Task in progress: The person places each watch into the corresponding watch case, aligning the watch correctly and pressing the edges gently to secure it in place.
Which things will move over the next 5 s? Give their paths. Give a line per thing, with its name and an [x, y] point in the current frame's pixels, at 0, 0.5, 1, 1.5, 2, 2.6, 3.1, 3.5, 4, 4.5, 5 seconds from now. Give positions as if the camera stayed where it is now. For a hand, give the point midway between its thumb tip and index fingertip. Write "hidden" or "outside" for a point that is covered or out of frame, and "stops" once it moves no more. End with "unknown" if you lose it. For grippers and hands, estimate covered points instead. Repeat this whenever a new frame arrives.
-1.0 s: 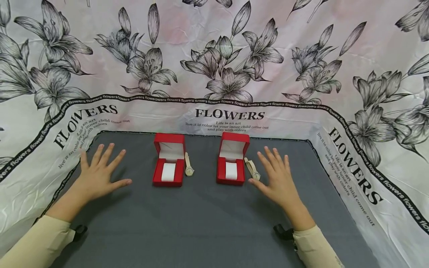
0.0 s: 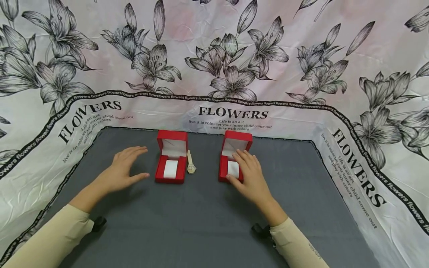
left hand: [153, 163] [161, 164] [166, 163] [171, 165] stops
right hand: [234, 165] [225, 165] [217, 162] [207, 161] [201, 160] [197, 161] [196, 162] [195, 163] [195, 166] [196, 163] [197, 162]

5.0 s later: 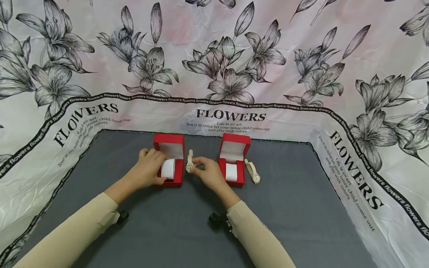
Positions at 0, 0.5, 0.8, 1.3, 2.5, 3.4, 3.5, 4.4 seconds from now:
cream wristwatch: [190, 166] [192, 167] [194, 167] [198, 169] [204, 180] [201, 176] [200, 175] [202, 169]
white watch cushion: [168, 169] [169, 168] [171, 164] [180, 169] [198, 182] [197, 180] [196, 179] [197, 173]
left hand: [171, 168] [171, 166] [173, 164] [184, 169] [202, 180] [200, 178] [199, 177] [199, 174]
right hand: [194, 164] [196, 165] [199, 166] [203, 167] [210, 178] [208, 177] [207, 179] [211, 178]

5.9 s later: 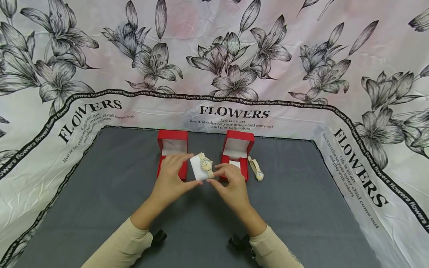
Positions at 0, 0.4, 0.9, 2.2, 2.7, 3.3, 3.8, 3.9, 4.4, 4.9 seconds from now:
cream wristwatch: [206, 165] [204, 168] [210, 177] [209, 179] [208, 179] stops
white watch cushion: [200, 168] [199, 168] [204, 177] [204, 180] [205, 180] [207, 181] [206, 181] stops
left hand: [201, 169] [199, 169] [204, 177] stops

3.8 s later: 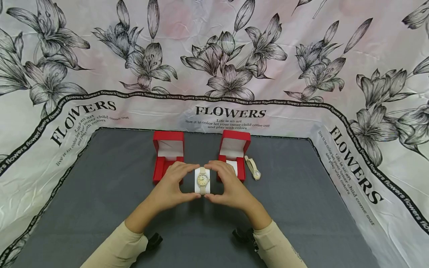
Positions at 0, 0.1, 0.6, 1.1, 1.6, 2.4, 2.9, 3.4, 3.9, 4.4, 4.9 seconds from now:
cream wristwatch: [202, 180] [201, 180] [200, 177] [202, 179] [199, 179] [191, 172] [177, 164] [168, 159] [166, 159] [167, 162] [168, 163]
white watch cushion: [202, 182] [201, 181] [199, 179] [200, 180] [199, 180] [191, 174] [177, 165] [168, 162] [166, 161] [168, 165] [168, 166]
left hand: [204, 181] [203, 180] [200, 178] [203, 180] [200, 179] [191, 173] [177, 164] [168, 160] [167, 160] [169, 163] [170, 164]
right hand: [209, 181] [208, 181] [205, 180] [204, 179] [204, 178] [200, 173] [187, 164] [177, 159] [174, 160] [175, 163] [176, 164]

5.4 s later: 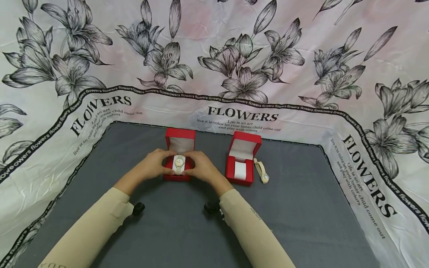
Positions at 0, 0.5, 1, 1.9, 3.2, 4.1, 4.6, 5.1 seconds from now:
left hand: [180, 162] [179, 162] [168, 153] [174, 133] [172, 144] [172, 147] stops
right hand: [186, 163] [190, 160] [201, 150] [197, 136] [195, 145] [195, 149] stops

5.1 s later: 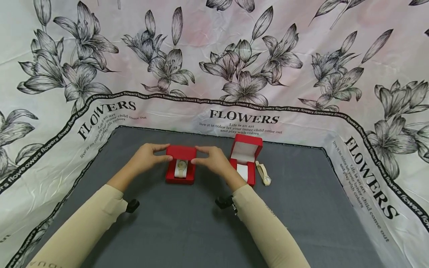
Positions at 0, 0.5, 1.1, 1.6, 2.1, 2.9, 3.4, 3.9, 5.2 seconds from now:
left hand: [176, 151] [175, 153] [175, 157] [175, 161] [174, 167] [175, 167] [177, 163] [190, 165] [233, 168]
right hand: [197, 153] [197, 155] [196, 158] [196, 162] [196, 167] [196, 170] [204, 175] [222, 177] [269, 165]

